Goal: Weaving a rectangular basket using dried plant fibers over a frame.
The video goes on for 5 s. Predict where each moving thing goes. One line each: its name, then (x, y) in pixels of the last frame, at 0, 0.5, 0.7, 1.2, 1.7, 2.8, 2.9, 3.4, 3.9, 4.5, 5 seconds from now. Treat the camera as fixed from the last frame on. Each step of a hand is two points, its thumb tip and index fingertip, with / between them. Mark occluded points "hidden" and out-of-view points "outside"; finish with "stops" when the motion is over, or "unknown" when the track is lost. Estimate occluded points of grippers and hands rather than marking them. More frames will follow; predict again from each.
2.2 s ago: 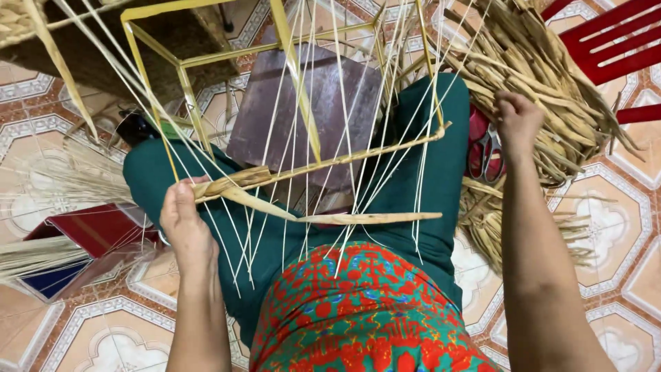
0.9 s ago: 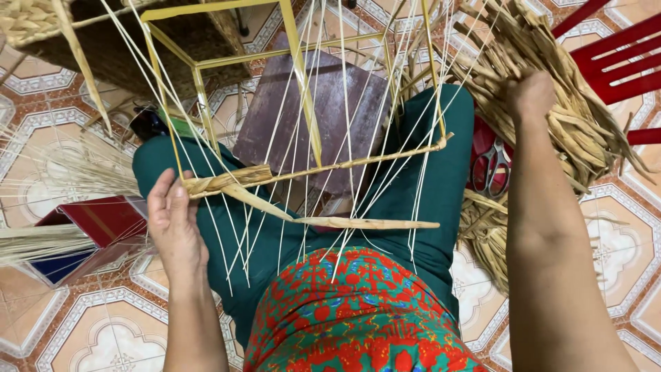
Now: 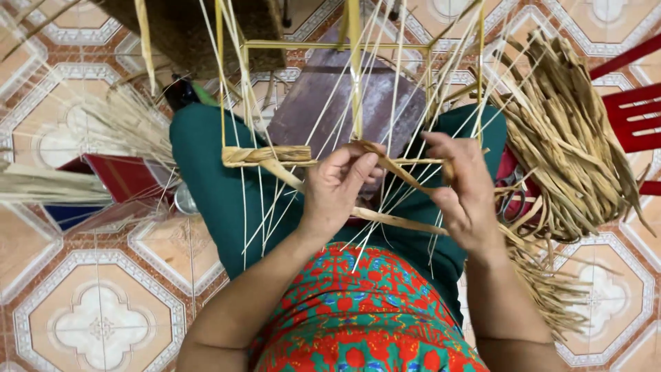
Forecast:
long dried fiber strand: (434, 192) (418, 183) (413, 183) (413, 175) (376, 163) (375, 165) (387, 169) (370, 184) (349, 181) (368, 190) (356, 185)
flat pale dried fiber strand: (367, 214) (367, 214) (367, 214) (367, 214) (367, 214) (345, 201) (347, 177) (314, 91) (320, 88) (350, 146) (396, 152)
left hand: (373, 158)/(382, 148) (354, 168)/(357, 149) (352, 170)/(355, 153) (286, 159)/(287, 145) (266, 148)/(259, 138) (274, 138)/(267, 136) (274, 140)/(269, 137) (281, 148)/(276, 144) (276, 137)/(278, 137) (296, 142)/(304, 139) (277, 131)/(279, 124)
right hand: (427, 178)/(430, 139) (382, 172)/(389, 166) (377, 170)/(383, 165) (356, 150)/(359, 144) (291, 157)/(296, 148) (296, 201)/(300, 187) (307, 180)/(307, 167) (323, 149)/(328, 147) (321, 112)/(310, 119) (316, 152)/(323, 127) (320, 166)/(326, 160)

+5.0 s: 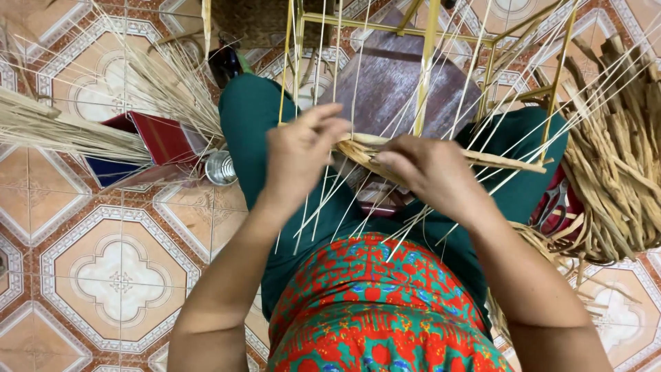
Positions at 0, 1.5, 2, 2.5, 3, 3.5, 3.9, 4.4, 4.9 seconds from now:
long dried fiber strand: (413, 184) (444, 83) (448, 58) (493, 107) (506, 159) (516, 154) (505, 161) (439, 173) (424, 169)
flat pale dried fiber strand: (465, 156) (398, 169) (397, 163) (398, 174) (403, 177) (420, 163) (442, 90) (477, 103) (490, 122)
left hand: (339, 116)/(340, 110) (359, 142)/(360, 137) (359, 124)/(358, 123) (374, 131)/(379, 128) (359, 121)/(367, 124) (368, 128)/(370, 118) (374, 133)/(368, 127) (373, 133)/(371, 130) (384, 128)/(383, 135)
right hand: (380, 159)/(384, 154) (369, 110)/(372, 104) (446, 97)/(436, 96) (386, 139)/(392, 118) (411, 158)/(411, 148) (453, 181)/(444, 167) (403, 145)/(410, 142) (408, 104)/(394, 109) (417, 155)/(424, 146)

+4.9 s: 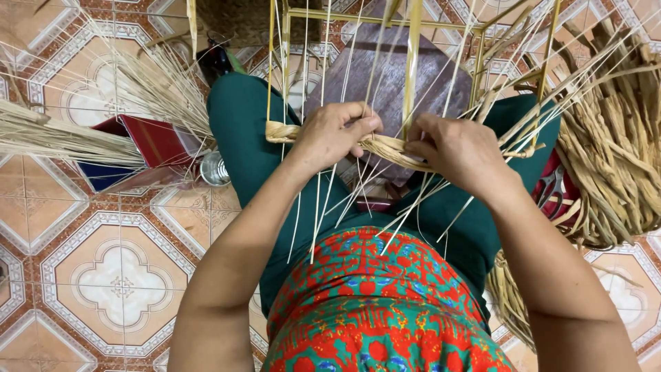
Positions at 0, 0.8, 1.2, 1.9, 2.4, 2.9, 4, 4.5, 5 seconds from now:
long dried fiber strand: (418, 162) (426, 144) (454, 76) (434, 58) (482, 62) (443, 143) (468, 148) (481, 153) (497, 160)
flat pale dried fiber strand: (483, 112) (450, 134) (422, 152) (425, 169) (430, 164) (442, 175) (438, 184) (422, 170) (416, 104)
left hand: (376, 122)/(376, 129) (387, 146)/(390, 135) (383, 128)/(376, 124) (383, 124)/(380, 115) (385, 137)/(387, 123) (396, 119)/(394, 127) (393, 118)/(388, 112) (393, 123)/(381, 112) (400, 127)/(393, 129)
right hand: (411, 148)/(418, 139) (436, 144)/(432, 127) (440, 187)/(443, 170) (454, 81)/(449, 86) (426, 76)/(416, 93) (448, 148)/(468, 147) (384, 170)/(391, 170) (414, 171)/(425, 158) (401, 100)/(411, 90)

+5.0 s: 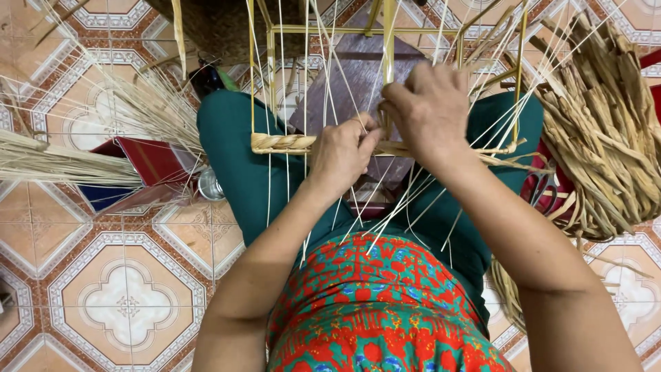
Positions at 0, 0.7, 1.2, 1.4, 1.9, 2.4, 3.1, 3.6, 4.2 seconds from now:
long dried fiber strand: (480, 157) (438, 152) (428, 159) (430, 163) (441, 155) (463, 115) (442, 140) (444, 153) (428, 164)
left hand: (384, 132)/(378, 134) (382, 124)/(383, 131) (376, 131)/(367, 114) (385, 156)/(387, 137) (395, 152)/(415, 135) (400, 145)/(397, 136) (406, 141)/(410, 139) (395, 122)/(397, 123) (410, 140)/(406, 137)
right hand: (383, 106)/(391, 96) (395, 108)/(393, 87) (441, 142)/(449, 130) (444, 149)/(447, 144) (452, 165)/(452, 153) (418, 136)/(413, 133) (446, 137)/(455, 106) (465, 158)/(471, 147) (426, 138)/(429, 136)

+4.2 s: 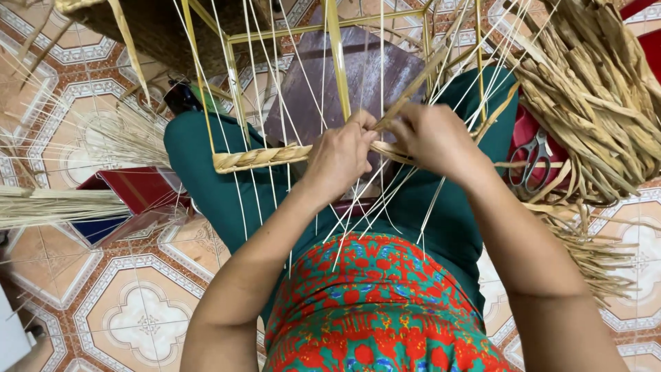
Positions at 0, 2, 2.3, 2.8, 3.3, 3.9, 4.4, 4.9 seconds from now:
long dried fiber strand: (398, 153) (445, 165) (439, 163) hidden hidden hidden hidden hidden
thick dried fiber strand: hidden hidden (513, 145) (489, 126) (486, 138) (457, 63) (480, 83) (493, 91)
left hand: (374, 131)/(370, 129) (379, 132)/(376, 124) (389, 125)/(385, 119) (380, 143)/(374, 133) (376, 114)/(379, 106) (395, 125)/(389, 124) (391, 131)/(391, 125) (390, 125)/(385, 119)
right hand: (393, 126)/(397, 124) outside (419, 130)/(421, 121) (382, 137)/(387, 127) (416, 167)/(425, 152) (426, 141)/(423, 119) (416, 115)/(421, 114) (400, 85)/(404, 82)

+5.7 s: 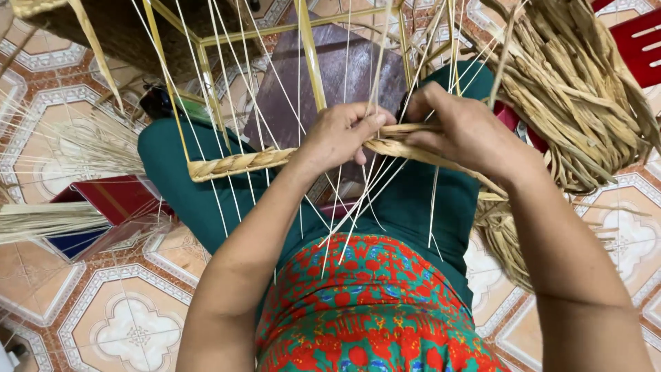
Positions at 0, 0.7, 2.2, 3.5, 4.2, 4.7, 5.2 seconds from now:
thick dried fiber strand: (444, 126) (453, 114) (425, 173) (435, 174) (461, 94) (438, 76) (444, 122)
left hand: (383, 120)/(389, 120) (369, 108)/(362, 89) (387, 119)/(382, 115) (391, 105)/(387, 101) (406, 126)/(402, 120) (404, 116)/(399, 114) (420, 109)/(417, 114)
right hand: (411, 140)/(421, 111) (417, 156)/(417, 140) (473, 90)/(466, 99) (439, 188)/(437, 164) (435, 122)/(433, 122) (462, 81)/(450, 85) (436, 132)/(453, 102)

